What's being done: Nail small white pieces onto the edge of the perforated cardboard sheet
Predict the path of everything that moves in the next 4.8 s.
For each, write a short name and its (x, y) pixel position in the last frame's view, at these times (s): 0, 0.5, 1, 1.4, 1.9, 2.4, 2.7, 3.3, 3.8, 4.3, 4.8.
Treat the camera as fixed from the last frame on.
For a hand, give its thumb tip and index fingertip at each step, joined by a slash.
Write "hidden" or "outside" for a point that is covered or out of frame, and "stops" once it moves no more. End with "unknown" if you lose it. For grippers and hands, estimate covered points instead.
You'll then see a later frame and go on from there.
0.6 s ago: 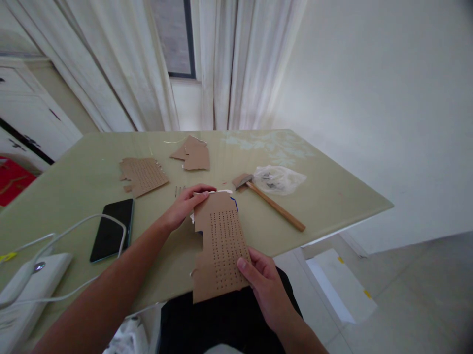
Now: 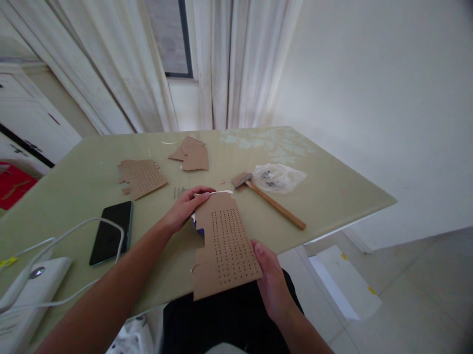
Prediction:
left hand: (213, 193)/(214, 194) (213, 195)/(214, 197) (214, 197)/(213, 203) (211, 193)/(213, 197) (212, 194)/(212, 197) (214, 197)/(214, 197) (215, 200)/(213, 198) (214, 201)/(213, 200) (200, 184)/(202, 185) (169, 192)/(168, 195) (193, 182)/(193, 182)
right hand: (256, 242)/(241, 252) (225, 199)/(228, 190) (218, 202)/(225, 198) (215, 200)/(222, 197) (214, 195)/(219, 198) (214, 205)/(219, 200) (213, 204)/(219, 200) (214, 205)/(221, 201) (214, 206)/(219, 202) (214, 206)/(212, 198) (215, 205)/(211, 198)

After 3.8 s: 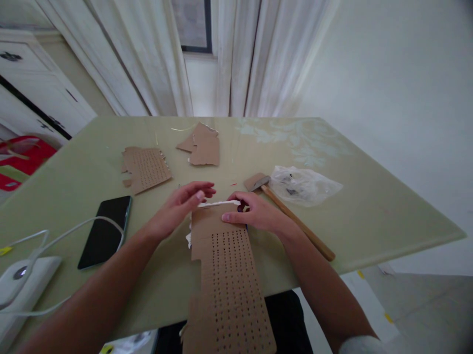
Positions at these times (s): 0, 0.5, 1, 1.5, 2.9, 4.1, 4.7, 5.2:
long perforated cardboard sheet: (227, 271) (226, 275) (227, 275) (227, 274) (227, 275) (227, 284) stops
wooden-handled hammer: (292, 216) (292, 216) (292, 216) (292, 216) (292, 216) (276, 197) (236, 205) (246, 195)
small metal nail: hidden hidden (198, 188) (207, 203) (209, 203) (213, 204) stops
left hand: (204, 190)/(209, 188) (173, 188)/(171, 190) (196, 188)/(197, 186) (206, 199)/(207, 202) (207, 202)/(208, 205) (210, 201)/(211, 205) stops
right hand: (219, 219)/(226, 210) (220, 219)/(218, 206) (220, 218)/(217, 207) (220, 219)/(217, 207) (220, 219)/(217, 206) (269, 194)/(269, 197) (237, 202)/(245, 211) (240, 197)/(248, 207)

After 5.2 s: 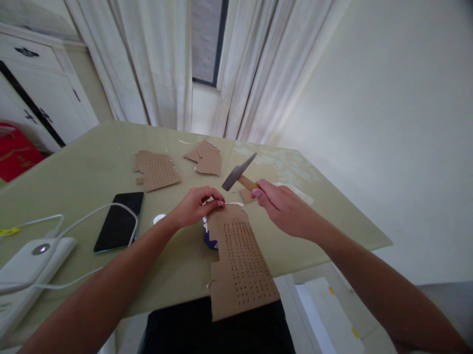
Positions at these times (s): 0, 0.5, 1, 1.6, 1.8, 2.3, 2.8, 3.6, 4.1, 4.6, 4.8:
wooden-handled hammer: (257, 191) (251, 201) (253, 198) (249, 208) (254, 202) (262, 196) (260, 204) stops
small metal nail: hidden hidden hidden hidden hidden hidden hidden hidden (212, 189) (225, 201) (225, 201)
left hand: (222, 202)/(223, 206) (223, 205)/(224, 205) (226, 215)/(226, 205) (226, 215)/(225, 208) (226, 214)/(225, 207) (225, 213)/(224, 206) (223, 210)/(224, 203) (184, 194)/(180, 198) (213, 188)/(211, 189) (222, 201)/(226, 201) (222, 200)/(225, 202)
right hand: (251, 193)/(254, 203) (248, 199)/(249, 207) (250, 199)/(251, 207) (246, 207)/(250, 215) (248, 204)/(249, 212) (252, 174)/(253, 183) (249, 184)/(253, 192) stops

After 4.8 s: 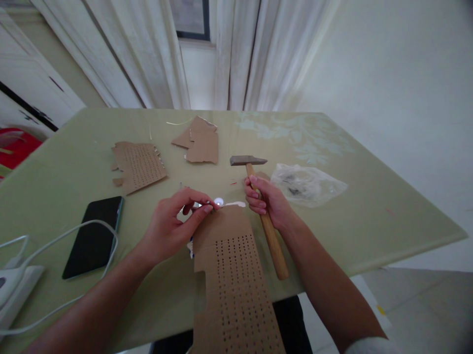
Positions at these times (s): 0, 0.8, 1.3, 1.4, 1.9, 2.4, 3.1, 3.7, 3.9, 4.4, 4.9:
long perforated cardboard sheet: (232, 276) (232, 276) (232, 276) (232, 276) (232, 276) (232, 276) (242, 284) (241, 284) (240, 285) (235, 278) (235, 276)
wooden-handled hammer: (262, 206) (261, 207) (261, 203) (263, 202) (251, 215) (261, 204) (255, 211) (251, 213) (261, 200) (266, 204) (270, 205)
left hand: (209, 206)/(214, 207) (213, 208)/(218, 209) (215, 208)/(218, 208) (216, 208)/(219, 208) (216, 208)/(219, 209) (218, 208)/(220, 209) (223, 219)/(223, 208) (226, 223)/(223, 199) (227, 223)/(224, 194) (219, 217)/(219, 188) (175, 187)/(171, 192)
right hand: (249, 177)/(253, 187) (247, 178)/(249, 186) (246, 185)/(244, 193) (246, 194)/(252, 206) (243, 216)/(257, 227) (248, 205)/(262, 219) (246, 212)/(251, 217) (243, 216)/(249, 222) (245, 206)/(251, 216) (254, 168)/(252, 176) (260, 172)/(254, 180)

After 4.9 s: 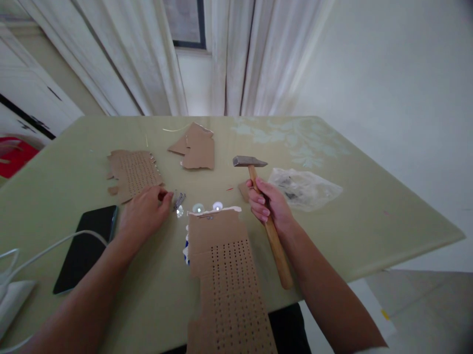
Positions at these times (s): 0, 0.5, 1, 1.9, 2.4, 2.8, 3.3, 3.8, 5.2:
left hand: (171, 194)/(167, 199) (171, 198)/(168, 202) (170, 199)/(167, 204) (206, 215)/(208, 213) (208, 216)/(212, 215) (214, 217)/(216, 215) (216, 215)/(217, 214) (217, 215)/(218, 216) (223, 227)/(216, 193)
right hand: (255, 178)/(249, 186) (253, 178)/(248, 186) (253, 179)/(248, 186) (252, 179)/(245, 188) (250, 180)/(244, 188) (248, 182)/(241, 190) (247, 206)/(265, 222) (243, 218)/(257, 227) (241, 184)/(241, 196)

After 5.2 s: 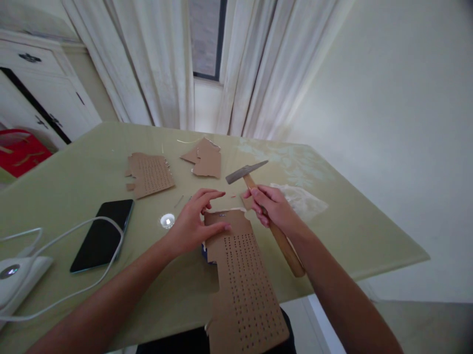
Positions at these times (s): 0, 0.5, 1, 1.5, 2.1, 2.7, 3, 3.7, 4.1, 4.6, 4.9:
wooden-handled hammer: (266, 209) (267, 218) (267, 216) (267, 216) (267, 217) (271, 210) (270, 206) (265, 209) (256, 220) (257, 213) (266, 207)
small metal nail: hidden hidden (196, 187) (225, 207) (227, 210) (230, 209) (229, 209) (229, 209) hidden hidden hidden
left hand: (230, 224)/(226, 196) (181, 198)/(179, 199) (197, 189)/(197, 188) (221, 204)/(221, 207) (224, 207)/(225, 211) (227, 210)/(229, 212) (228, 209)/(229, 212) (228, 212)/(230, 211) (232, 221)/(230, 209) (233, 223)/(230, 200) (223, 206)/(219, 192)
right hand: (250, 188)/(247, 199) (258, 187)/(254, 193) (259, 187)/(252, 195) (258, 187)/(252, 195) (258, 188)/(252, 195) (256, 199)/(259, 211) (258, 209)/(269, 219) (253, 212)/(263, 223) (248, 219)/(257, 228) (248, 214)/(256, 224) (255, 180)/(249, 189)

